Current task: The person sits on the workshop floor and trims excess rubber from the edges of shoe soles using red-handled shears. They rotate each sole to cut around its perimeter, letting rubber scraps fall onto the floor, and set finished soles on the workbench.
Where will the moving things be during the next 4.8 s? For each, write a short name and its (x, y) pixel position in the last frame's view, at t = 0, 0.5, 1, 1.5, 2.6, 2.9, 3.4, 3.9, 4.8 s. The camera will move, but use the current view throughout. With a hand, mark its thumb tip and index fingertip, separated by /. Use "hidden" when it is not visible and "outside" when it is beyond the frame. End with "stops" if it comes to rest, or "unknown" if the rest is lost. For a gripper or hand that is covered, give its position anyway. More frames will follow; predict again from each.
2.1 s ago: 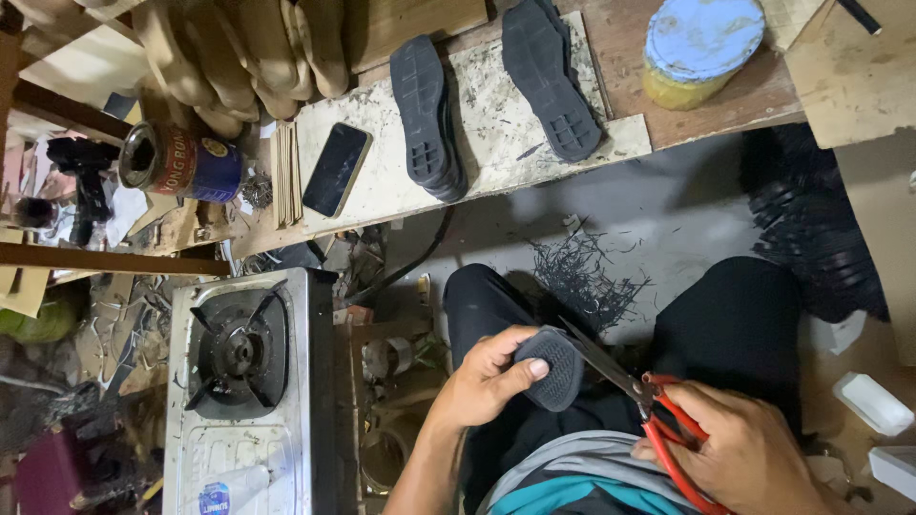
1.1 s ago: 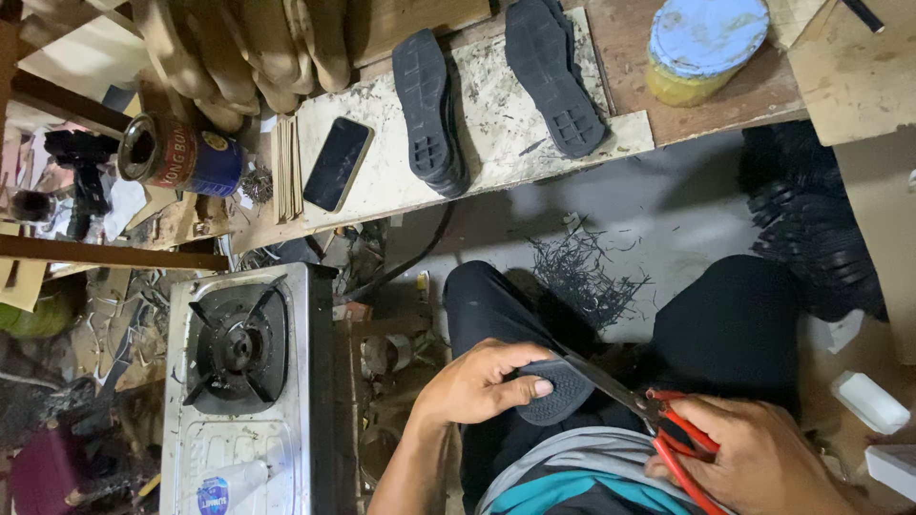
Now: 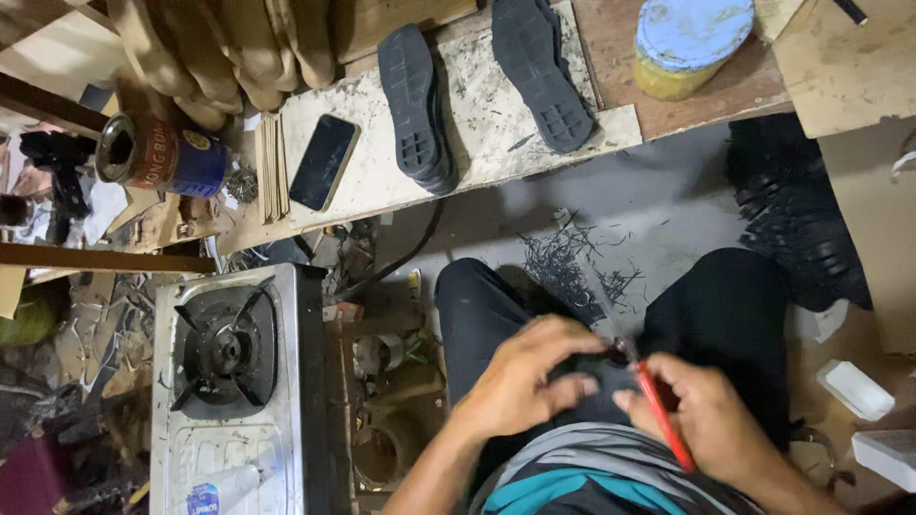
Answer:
red-handled shears: (633, 358) (655, 356) (650, 390) (646, 390) (638, 393) (639, 403) (636, 411) (629, 407) (623, 423)
black rubber shoe sole: (594, 378) (595, 333) (512, 295) (511, 299) (532, 319) (527, 326) (509, 327) (519, 336) (543, 357)
left hand: (583, 391)/(591, 351) (573, 350)/(571, 312) (512, 328)/(495, 284) (512, 332)/(494, 292) (529, 351)/(517, 307) (503, 345)/(502, 307) (512, 342)/(498, 304) (520, 354)/(509, 318) (535, 355)/(533, 319)
right hand: (619, 404)/(631, 395) (630, 407)/(646, 396) (647, 447)/(655, 385) (645, 450)/(655, 387) (633, 444)/(644, 382) (637, 457)/(638, 393) (634, 461)/(640, 422) (627, 456)/(630, 408) (622, 467)/(621, 438)

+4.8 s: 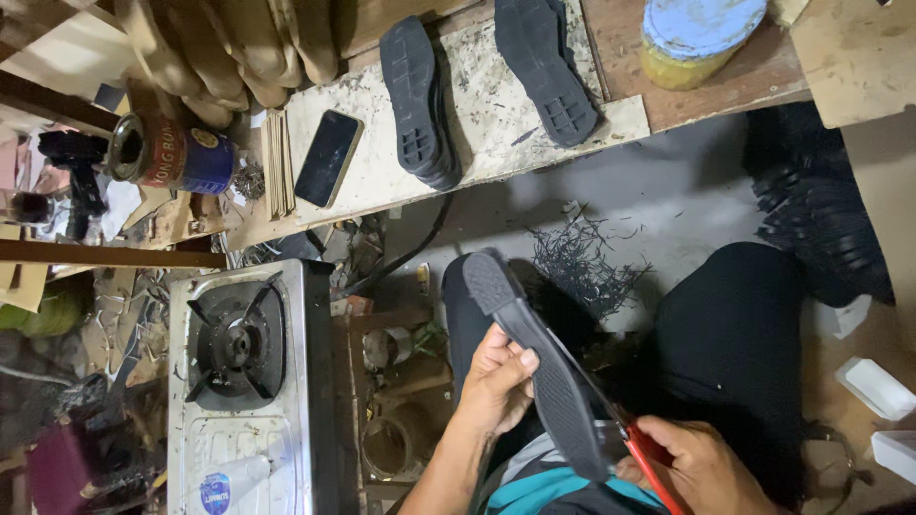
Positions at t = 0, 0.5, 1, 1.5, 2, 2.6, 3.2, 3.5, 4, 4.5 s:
red-handled shears: (624, 423) (626, 408) (627, 409) (630, 397) (653, 389) (628, 359) (632, 362) (658, 387) (673, 398) (663, 402)
black rubber shoe sole: (541, 358) (568, 374) (559, 366) (586, 376) (591, 356) (579, 337) (583, 345) (559, 342) (557, 357) (571, 371)
left hand: (533, 355)/(532, 319) (566, 378)/(569, 336) (560, 370)/(562, 321) (585, 390)/(596, 342) (533, 321)/(545, 302) (548, 332)/(556, 307) (560, 338)/(571, 309) (541, 346)/(554, 323) (542, 357)/(558, 333) (557, 376)/(572, 348)
right hand: (622, 469)/(622, 439) (615, 452)/(620, 415) (617, 449)/(620, 413) (625, 418)/(626, 410) (627, 426)/(645, 408) (604, 409)/(638, 339) (614, 406)/(639, 345) (654, 445)/(670, 380) (673, 456)/(684, 389) (665, 463)/(678, 404)

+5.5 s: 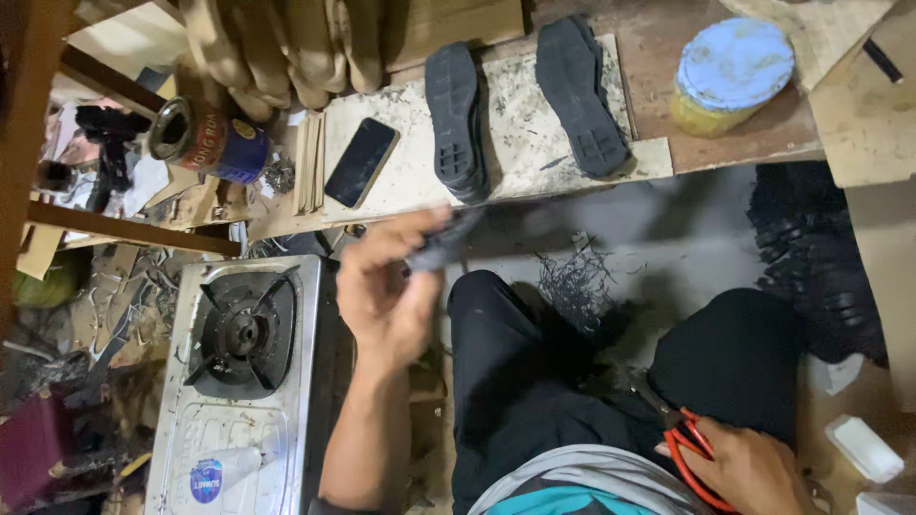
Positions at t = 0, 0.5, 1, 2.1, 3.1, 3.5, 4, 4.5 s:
red-handled shears: (671, 419) (681, 413) (677, 406) (697, 403) (650, 440) (649, 441) (642, 445) (637, 443)
black rubber shoe sole: (447, 240) (454, 111) stops
black rubber shoe sole: (578, 97) (578, 97) (578, 97) (543, 134) (519, 316) (532, 335) (536, 344) (529, 346)
left hand: (436, 264)/(411, 246) (426, 153)/(421, 126) (476, 161)/(453, 120) (553, 199)/(573, 167) (546, 347)/(542, 323) (562, 369)/(559, 347) (551, 366)/(553, 342) (554, 363)/(550, 338)
right hand: (674, 448)/(693, 421) (673, 438)/(704, 426) (673, 435)/(700, 423) (662, 426)/(681, 400) (644, 490)/(654, 445) (649, 496)/(653, 445) (639, 485)/(647, 448) (623, 484)/(643, 458)

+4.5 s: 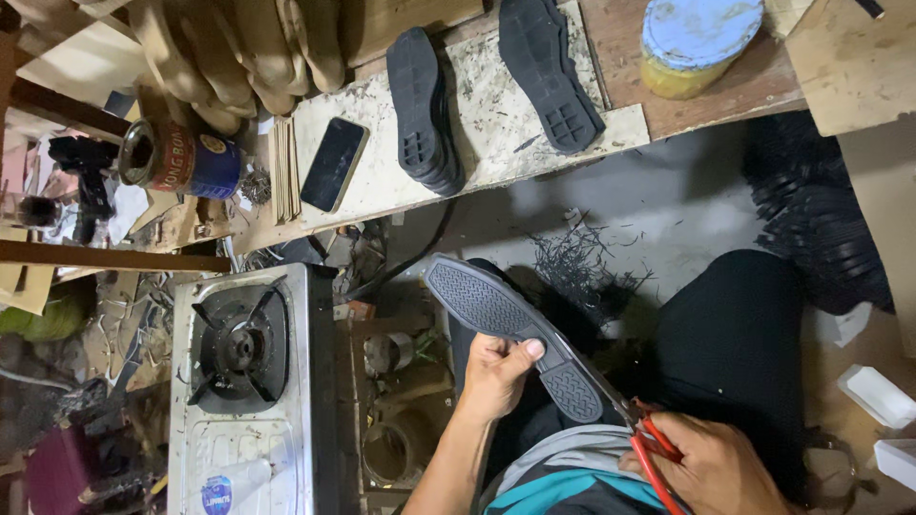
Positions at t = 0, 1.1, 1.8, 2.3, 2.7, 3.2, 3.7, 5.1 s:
red-handled shears: (633, 416) (633, 407) (627, 394) (629, 395) (635, 396) (641, 402) (630, 386) (636, 383)
black rubber shoe sole: (515, 332) (545, 355) (554, 360) (553, 361) (555, 362) (552, 344) (561, 348) (570, 366)
left hand: (541, 347)/(535, 322) (560, 367)/(554, 328) (566, 361)/(568, 336) (562, 362)/(563, 336) (562, 365)/(563, 335) (530, 333)/(528, 302) (553, 348)/(547, 316) (566, 373)/(566, 329)
right hand: (621, 459)/(640, 431) (623, 449)/(625, 412) (615, 426)/(633, 400) (616, 428)/(632, 399) (629, 431)/(647, 404) (622, 436)/(648, 422) (616, 419)/(639, 373) (621, 429)/(651, 396)

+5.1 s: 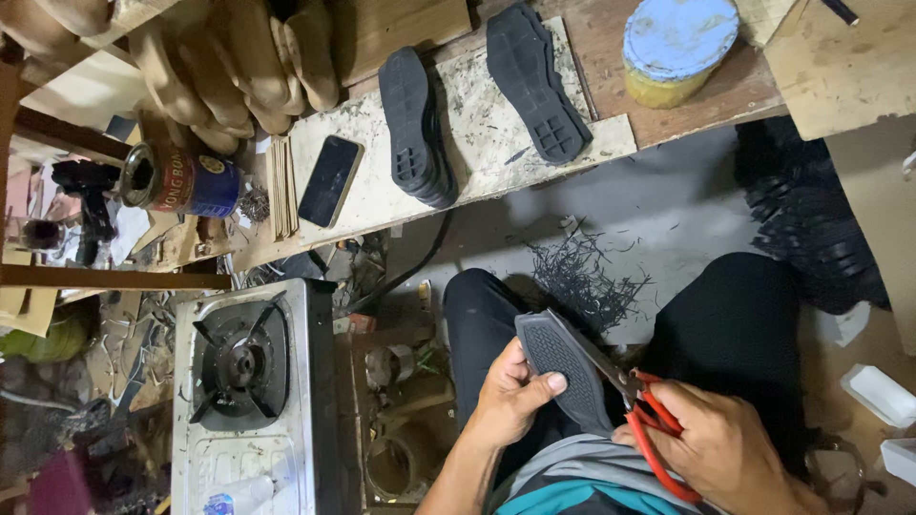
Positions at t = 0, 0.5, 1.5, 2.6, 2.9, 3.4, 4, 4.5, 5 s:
red-handled shears: (631, 389) (639, 388) (649, 408) (666, 366) (662, 376) (631, 387) (636, 392) (641, 409) (643, 413)
black rubber shoe sole: (565, 373) (549, 364) (547, 393) (617, 368) (547, 335) (505, 324) (502, 324) (500, 329) (507, 338)
left hand: (561, 380)/(560, 337) (538, 363)/(545, 343) (538, 396)/(549, 382) (580, 389)/(613, 355) (553, 362)/(541, 316) (514, 348)/(494, 309) (515, 350)/(493, 311) (514, 358)/(495, 323) (522, 367)/(505, 330)
right hand: (618, 435)/(646, 401) (631, 437)/(646, 381) (652, 467)/(661, 411) (636, 414)/(638, 400) (643, 421)/(653, 395) (610, 433)/(638, 375) (621, 439)/(645, 400) (636, 462)/(648, 408) (636, 463)/(650, 406)

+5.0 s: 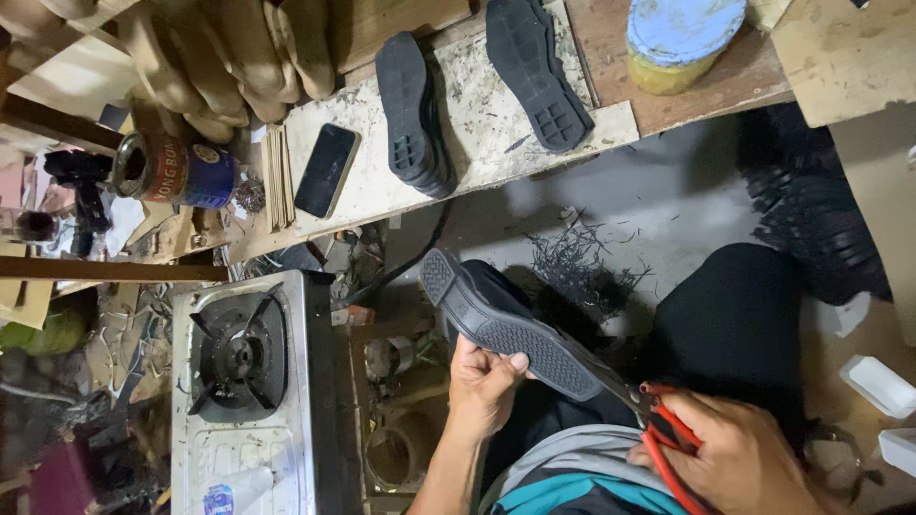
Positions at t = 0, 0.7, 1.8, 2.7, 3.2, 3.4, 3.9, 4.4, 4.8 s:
red-handled shears: (643, 405) (647, 411) (630, 414) (621, 393) (631, 384) (623, 364) (605, 357) (664, 402) (649, 395)
black rubber shoe sole: (505, 329) (520, 336) (554, 371) (566, 377) (560, 349) (551, 332) (559, 349) (542, 367) (557, 375)
left hand: (521, 359)/(503, 321) (534, 370)/(521, 330) (546, 363)/(540, 318) (560, 380)/(563, 332) (529, 339)/(531, 302) (505, 299)/(514, 278) (544, 348)/(551, 322) (529, 375)/(543, 340) (546, 382)/(561, 347)
right hand: (635, 455)/(650, 398) (649, 462)/(658, 415) (628, 461)/(635, 445) (617, 425)/(616, 408) (612, 427)/(617, 408) (607, 407)/(633, 388) (583, 410)/(611, 346) (685, 472)/(667, 439) (655, 460)/(666, 388)

